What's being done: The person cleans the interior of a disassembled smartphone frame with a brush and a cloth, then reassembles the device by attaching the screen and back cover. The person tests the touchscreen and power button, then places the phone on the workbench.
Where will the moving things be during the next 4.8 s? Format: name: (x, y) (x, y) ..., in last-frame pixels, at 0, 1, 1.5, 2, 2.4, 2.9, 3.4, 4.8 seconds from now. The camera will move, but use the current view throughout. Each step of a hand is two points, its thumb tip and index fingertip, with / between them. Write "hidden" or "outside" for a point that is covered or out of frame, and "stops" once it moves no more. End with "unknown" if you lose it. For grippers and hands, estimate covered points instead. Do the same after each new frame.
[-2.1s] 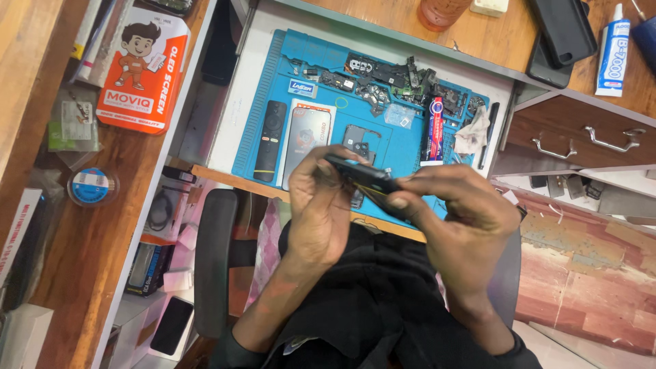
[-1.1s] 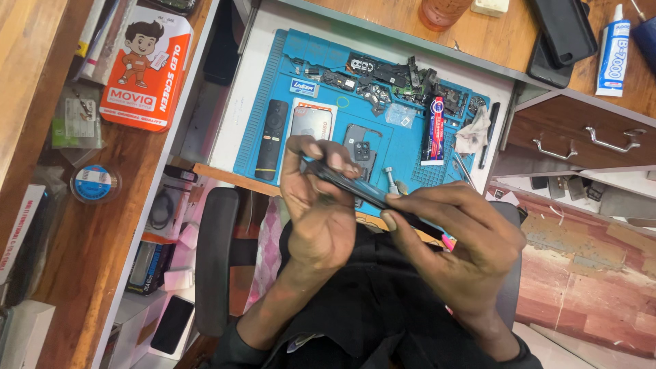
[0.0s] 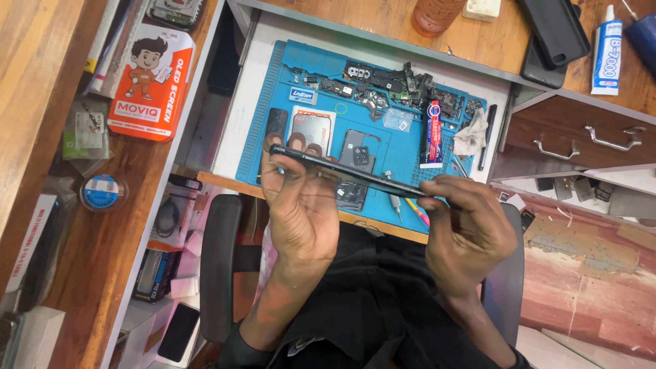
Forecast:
black smartphone with printed screen film: (354, 176) (353, 193) (362, 204) (355, 204) (343, 197) (340, 197) (355, 166) (352, 177)
left hand: (301, 164)/(275, 140) (321, 202)/(284, 171) (323, 214)/(293, 181) (297, 205)/(273, 171) (258, 191)/(262, 166) (265, 197)/(262, 173) (275, 163)/(282, 130) (354, 204)/(327, 154)
right hand: (428, 193)/(432, 183) (403, 205)/(414, 196) (388, 222)/(399, 204) (405, 232)/(419, 209) (427, 230)/(443, 207) (427, 219)/(436, 211) (429, 186)/(425, 157) (459, 190)/(459, 191)

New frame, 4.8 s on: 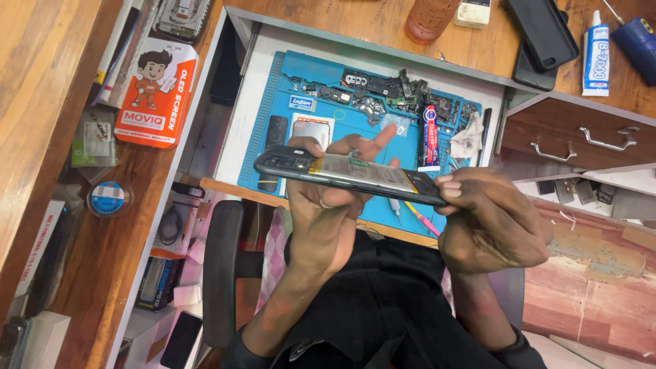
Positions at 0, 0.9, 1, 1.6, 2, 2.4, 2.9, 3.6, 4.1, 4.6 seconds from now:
black smartphone with printed screen film: (351, 175) (330, 177) (328, 177) (331, 176) (336, 174) (340, 173) (348, 176) (393, 192) (360, 183) (372, 188)
left hand: (352, 198)/(327, 153) (367, 192)/(312, 167) (367, 188)/(311, 167) (375, 192)/(321, 151) (371, 191)/(327, 148) (375, 193)/(337, 151) (380, 196)/(331, 144) (362, 202)/(365, 177) (385, 198)/(357, 151) (367, 174)/(361, 137)
right hand: (455, 187)/(455, 187) (382, 200)/(393, 185) (381, 195)/(390, 183) (383, 196)/(394, 185) (382, 193)/(394, 180) (383, 191)/(395, 177) (388, 188)/(401, 174) (425, 197)/(433, 175) (415, 193)/(415, 156) (401, 219)/(401, 172)

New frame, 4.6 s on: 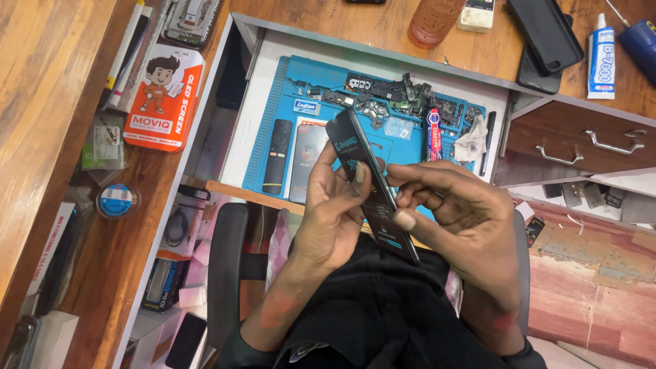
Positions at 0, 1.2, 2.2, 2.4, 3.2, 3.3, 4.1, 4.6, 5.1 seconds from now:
black smartphone with printed screen film: (371, 187) (350, 175) (335, 168) (341, 169) (327, 166) (329, 167) (325, 162) (344, 142) (339, 169)
left hand: (366, 173)/(360, 137) (361, 167)/(326, 126) (322, 136)/(291, 119) (325, 134)/(313, 116) (342, 154)/(320, 128) (344, 154)/(324, 125) (344, 152)/(331, 116) (337, 152)/(304, 96) (333, 161)/(321, 117)
right hand: (400, 215)/(399, 169) (406, 222)/(412, 196) (404, 211)/(406, 181) (403, 201)/(409, 169) (379, 185)/(386, 187) (371, 193)/(382, 191) (400, 194)/(400, 156) (387, 213)/(401, 187) (384, 235)/(404, 200)

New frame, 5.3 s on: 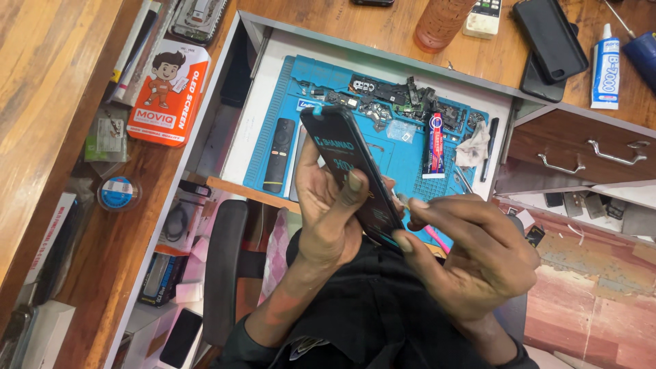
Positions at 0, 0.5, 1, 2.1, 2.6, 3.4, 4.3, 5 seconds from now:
black smartphone with printed screen film: (354, 178) (357, 186) (409, 219) (371, 180) (366, 184) (382, 194) (412, 212) (412, 207)
left hand: (357, 179)/(344, 124) (381, 196)/(349, 144) (406, 213)/(385, 201) (378, 166)/(357, 128) (367, 170)/(346, 134) (391, 180)/(384, 123) (392, 217)/(392, 132) (392, 189)/(399, 141)
right hand: (398, 230)/(427, 203) (404, 219)/(424, 197) (444, 228)/(474, 203) (422, 178)/(373, 166) (411, 183)/(358, 181) (428, 176)/(364, 186) (425, 171)/(367, 197) (422, 167)/(366, 178)

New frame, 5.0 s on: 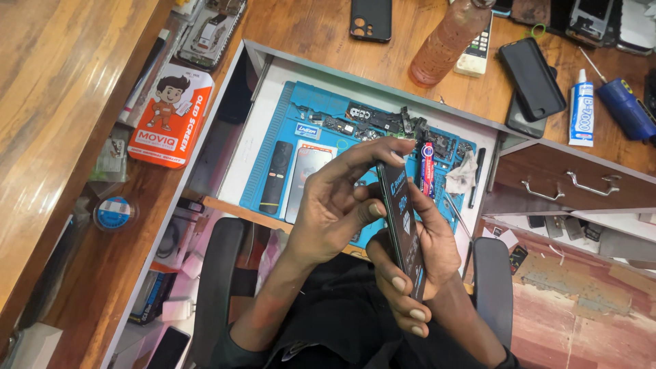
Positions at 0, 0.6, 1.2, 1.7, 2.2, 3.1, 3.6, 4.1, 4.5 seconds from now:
black smartphone with printed screen film: (403, 225) (395, 190) (388, 198) (401, 210) (416, 216) (402, 179) (394, 173) stops
left hand: (385, 209)/(391, 164) (377, 167)/(381, 111) (366, 171)/(375, 146) (385, 195)/(383, 158) (416, 195)/(414, 157) (361, 121)/(389, 99) (383, 133)/(378, 91) (386, 132)/(384, 91) (399, 138)/(403, 131)
right hand: (412, 187)/(360, 197) (413, 187)/(374, 211) (401, 207)/(363, 207) (405, 227)/(382, 216) (420, 235)/(404, 222) (426, 179)/(380, 166) (432, 162)/(375, 168) (444, 164)/(378, 171) (434, 181)/(382, 173)

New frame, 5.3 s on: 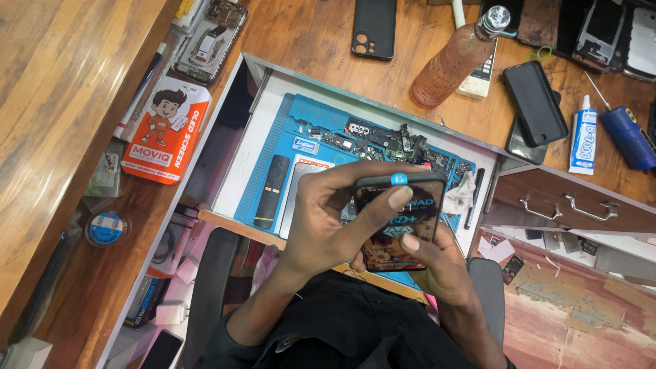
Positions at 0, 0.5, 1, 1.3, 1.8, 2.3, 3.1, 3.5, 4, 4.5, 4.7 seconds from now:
black smartphone with printed screen film: (398, 220) (395, 223) (392, 216) (310, 195) (279, 209) (279, 226) (287, 232) (287, 232) (312, 231) stops
tiny SIM card: hidden hidden hidden hidden hidden hidden hidden hidden (359, 220) (374, 212) (367, 219)
left hand: (401, 200)/(412, 171) (401, 192)/(412, 168) (382, 186)/(388, 174) (317, 184)/(306, 160) (287, 192)/(249, 164) (286, 211)/(243, 177) (309, 220)/(311, 221) (308, 225)/(310, 232) (340, 236)/(341, 242) stops
right hand: (410, 239)/(394, 218) (405, 241)/(391, 220) (421, 209)/(378, 207) (351, 200)/(342, 219) (366, 213)/(369, 203) (344, 228)/(348, 217) (335, 225)/(333, 212) (330, 243)/(329, 232) (366, 225)/(365, 210) (381, 212)/(373, 198) (376, 222)/(373, 214)

